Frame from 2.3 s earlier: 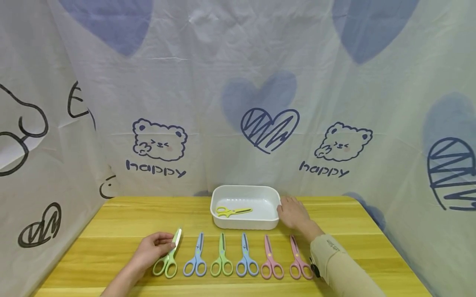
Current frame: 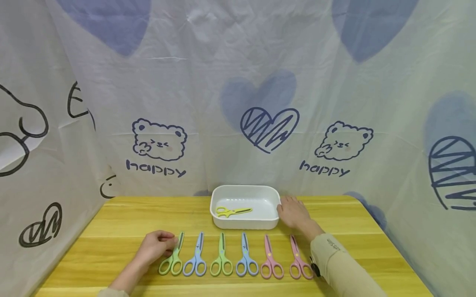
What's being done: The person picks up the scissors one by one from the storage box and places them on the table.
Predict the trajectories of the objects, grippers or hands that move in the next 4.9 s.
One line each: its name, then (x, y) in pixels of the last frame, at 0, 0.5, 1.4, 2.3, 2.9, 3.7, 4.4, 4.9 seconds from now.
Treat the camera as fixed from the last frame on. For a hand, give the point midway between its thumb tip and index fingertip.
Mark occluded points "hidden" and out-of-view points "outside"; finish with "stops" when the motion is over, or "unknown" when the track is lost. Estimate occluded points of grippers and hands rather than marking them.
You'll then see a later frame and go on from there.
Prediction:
left hand: (178, 233) (183, 211) (221, 186) (240, 198) (241, 207) (244, 208) (244, 203) (243, 197)

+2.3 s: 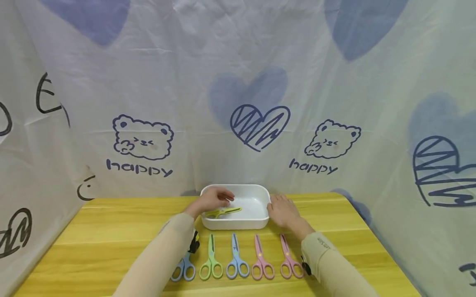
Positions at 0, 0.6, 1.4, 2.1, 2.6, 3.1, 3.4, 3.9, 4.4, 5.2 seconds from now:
yellow scissors: (222, 213) (228, 212) (229, 214) (229, 208) (227, 206) (224, 201) (224, 198) (221, 195) (213, 197) (188, 205)
left hand: (230, 198) (231, 206) (233, 208) (234, 202) (232, 197) (229, 189) (229, 185) (225, 182) (216, 182) (191, 188)

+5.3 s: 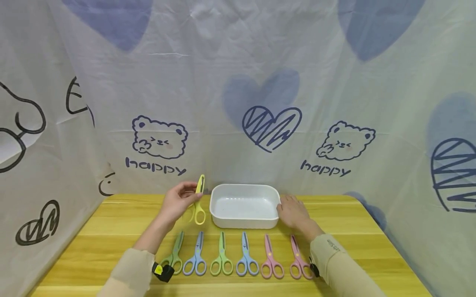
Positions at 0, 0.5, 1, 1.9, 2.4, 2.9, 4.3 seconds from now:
yellow scissors: (197, 204) (182, 212) (165, 223) (143, 247) (147, 251) (150, 253) (150, 254)
left hand: (200, 188) (186, 195) (171, 206) (151, 227) (155, 232) (159, 234) (159, 236)

